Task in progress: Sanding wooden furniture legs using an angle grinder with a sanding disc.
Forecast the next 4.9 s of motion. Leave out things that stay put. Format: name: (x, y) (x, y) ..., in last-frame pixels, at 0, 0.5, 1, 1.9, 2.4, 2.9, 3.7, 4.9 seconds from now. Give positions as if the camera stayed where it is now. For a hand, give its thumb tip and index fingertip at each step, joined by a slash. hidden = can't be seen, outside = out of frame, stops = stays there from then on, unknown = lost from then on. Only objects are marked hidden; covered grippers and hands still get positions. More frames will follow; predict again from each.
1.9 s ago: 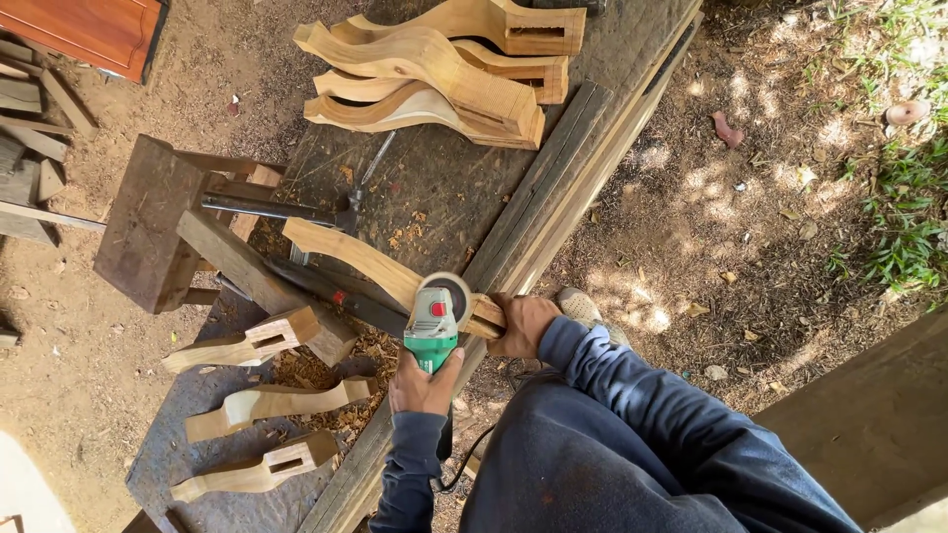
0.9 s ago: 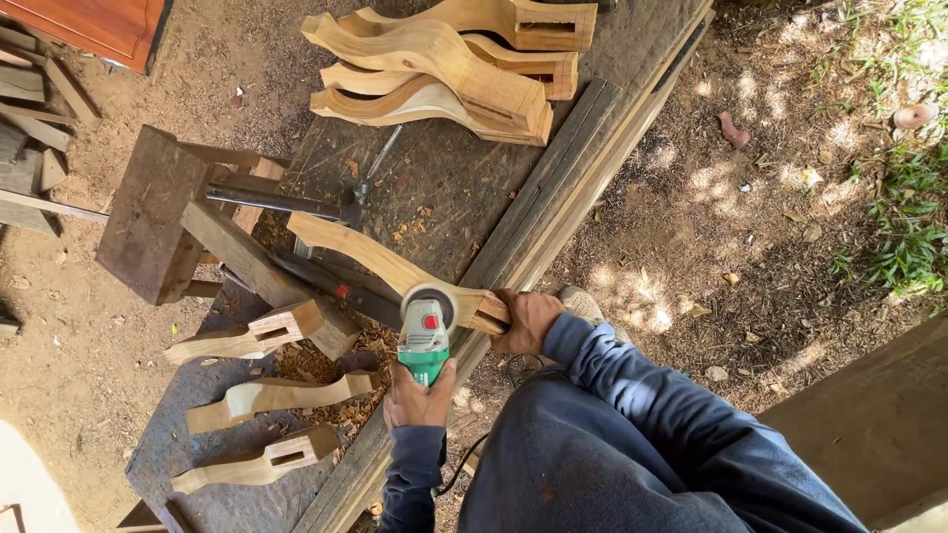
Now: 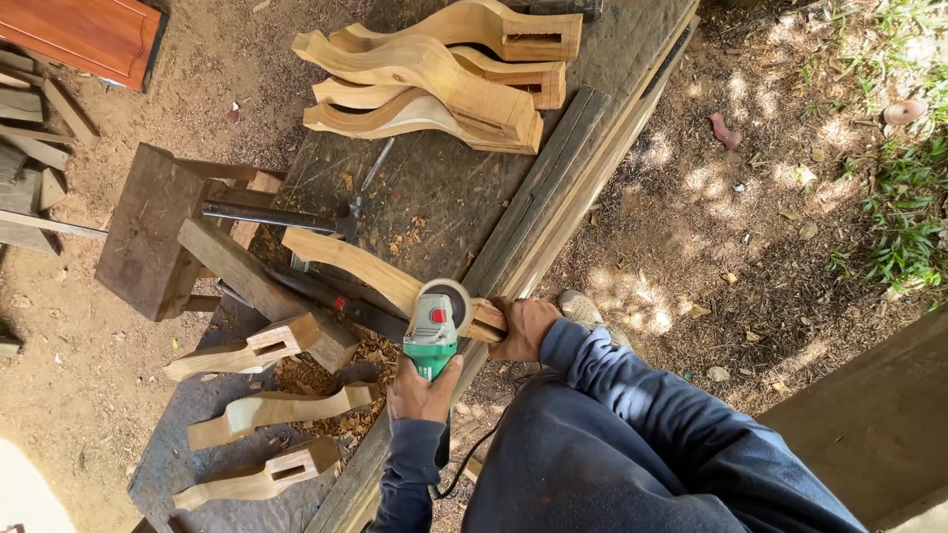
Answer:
green angle grinder: (431, 338) (392, 341) (426, 343) (419, 350) (434, 340) (424, 344) (431, 347) (412, 410)
curved wooden leg: (382, 275) (381, 272) (382, 274) (387, 272) (385, 286) (388, 282) (395, 272) (424, 250)
left hand: (457, 359)/(429, 349) (423, 359)/(394, 352) (452, 366)/(426, 353) (442, 372)/(412, 367) (454, 368)/(427, 357) (447, 368)/(417, 363) (452, 370)/(426, 364) (439, 429)/(422, 411)
right hand: (490, 348)/(491, 302) (491, 345)/(493, 302) (491, 345)/(493, 298) (495, 342)/(494, 297) (496, 346)/(492, 310) (500, 344)/(498, 307) (500, 336)/(503, 304) (507, 311)/(505, 256)

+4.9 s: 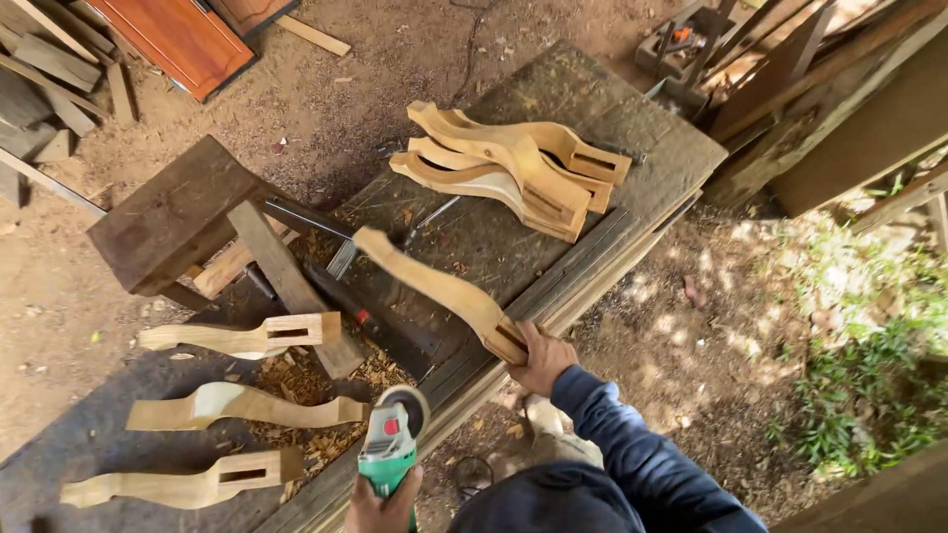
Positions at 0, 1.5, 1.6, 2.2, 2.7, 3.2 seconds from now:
green angle grinder: (388, 447) (442, 345) (449, 342) (455, 337) stops
curved wooden leg: (447, 292) (423, 270) stops
left hand: (415, 473)/(395, 452) (456, 372)/(426, 367) (461, 371)/(431, 362) (465, 366)/(435, 357) stops

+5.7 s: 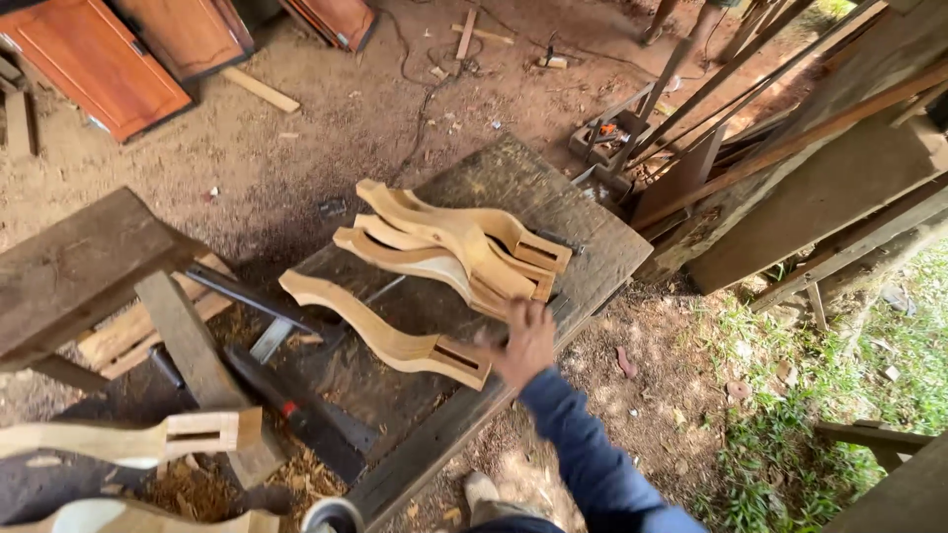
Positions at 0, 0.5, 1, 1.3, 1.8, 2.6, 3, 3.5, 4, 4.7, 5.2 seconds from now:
green angle grinder: hidden hidden (335, 526) (359, 513) (365, 508) (344, 524) outside outside outside outside (372, 496)
curved wooden leg with dark knot: (456, 232) (448, 214) (386, 367) (379, 386) (406, 358) (373, 348) (360, 340) stops
curved wooden leg with white patch: (432, 265) (432, 265) (432, 265) (432, 265) (432, 265) (432, 265) (432, 265) (454, 268) (421, 329) (360, 416) (352, 406)
right hand: (482, 333)/(507, 297) (502, 286)/(500, 282) (478, 457)/(471, 414) (479, 452)/(483, 405) (471, 462)/(471, 432) (447, 436)/(462, 403) (485, 337)/(513, 320) (506, 328)/(525, 292) (512, 431)/(512, 402) (439, 517)/(453, 443) (442, 509)/(446, 439)

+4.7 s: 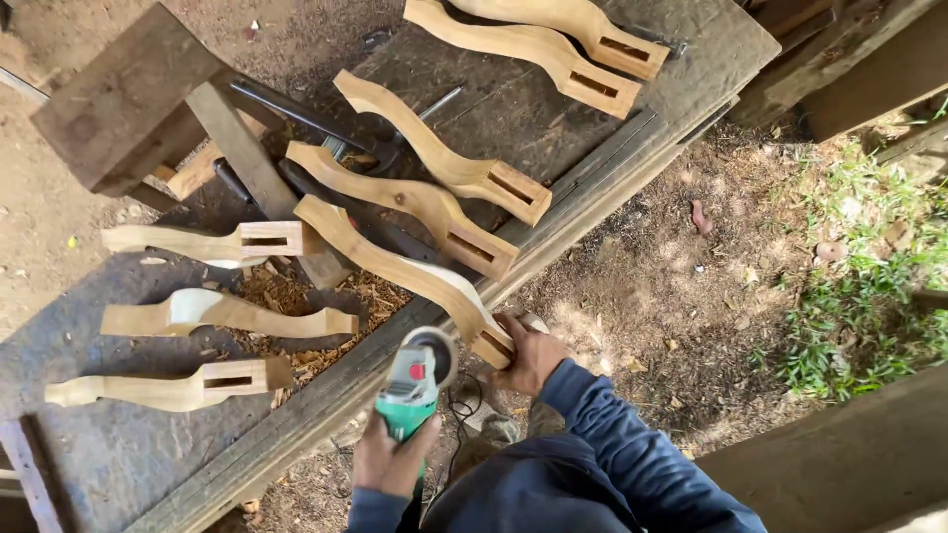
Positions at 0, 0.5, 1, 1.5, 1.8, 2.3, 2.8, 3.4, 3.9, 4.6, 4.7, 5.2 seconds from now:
green angle grinder: (410, 391) (426, 348) (425, 358) (424, 362) (436, 345) (435, 347) (439, 334) (401, 369) (372, 404) (429, 336) (442, 318) (470, 293)
curved wooden leg with white patch: (410, 274) (412, 265) (415, 269) (416, 269) (414, 266) (419, 262) (407, 269) (409, 268) (400, 249) (509, 196) (522, 195) (535, 183)
left hand: (427, 417)/(407, 401) (446, 379)/(416, 362) (443, 389)/(412, 380) (443, 394)/(404, 374) (454, 376)/(419, 366) (452, 378)/(418, 367) (454, 368)/(420, 358) (427, 393)/(392, 379) (396, 419)/(366, 413) (447, 361)/(415, 355) (457, 346)/(429, 338) (486, 321)/(449, 314)
right hand: (490, 371)/(503, 309) (492, 364)/(496, 304) (491, 365)/(494, 307) (489, 368)/(498, 305) (488, 370)/(498, 305) (490, 366)/(499, 305) (493, 366)/(496, 305) (474, 355)/(489, 291) (444, 268)/(464, 225) (584, 109)/(581, 96) (600, 98)/(597, 94) (594, 96)/(599, 92)

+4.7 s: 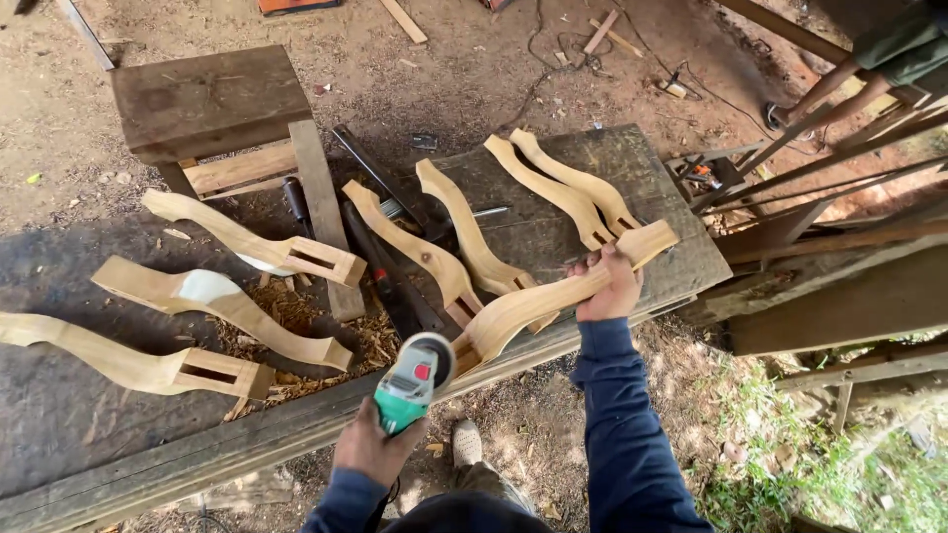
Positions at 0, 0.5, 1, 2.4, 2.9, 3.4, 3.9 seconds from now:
green angle grinder: (409, 388) (444, 371) (444, 372) (433, 366) (402, 362) (346, 361) (302, 347)
curved wooden leg with white patch: (545, 301) (554, 295) (551, 293) (535, 292) (509, 262) (438, 257) (409, 301)
left hand: (417, 420)/(386, 405) (453, 403)/(416, 385) (443, 404)/(403, 376) (435, 400)/(399, 368) (416, 398)/(379, 384) (373, 382)/(349, 373) (328, 352)/(316, 348)
right hand: (611, 249)/(607, 245) (605, 246)/(607, 244) (607, 243)/(605, 240) (608, 228)/(605, 232) (551, 198)/(554, 199) (426, 195)/(439, 181) (409, 440)/(382, 391)

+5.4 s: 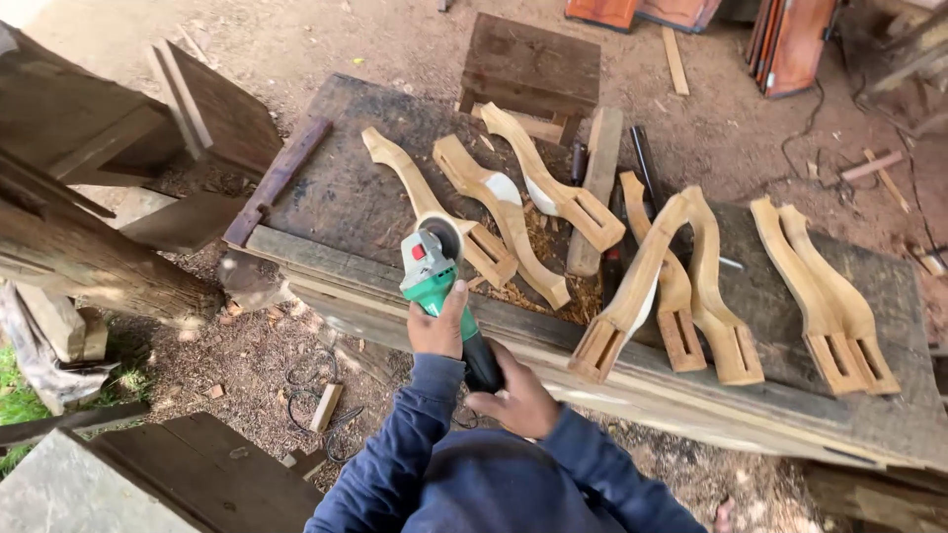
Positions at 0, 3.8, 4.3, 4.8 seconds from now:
green angle grinder: (437, 284) (306, 217) (306, 217) hidden
left hand: (457, 287)/(446, 283) outside outside (453, 433)/(458, 402)

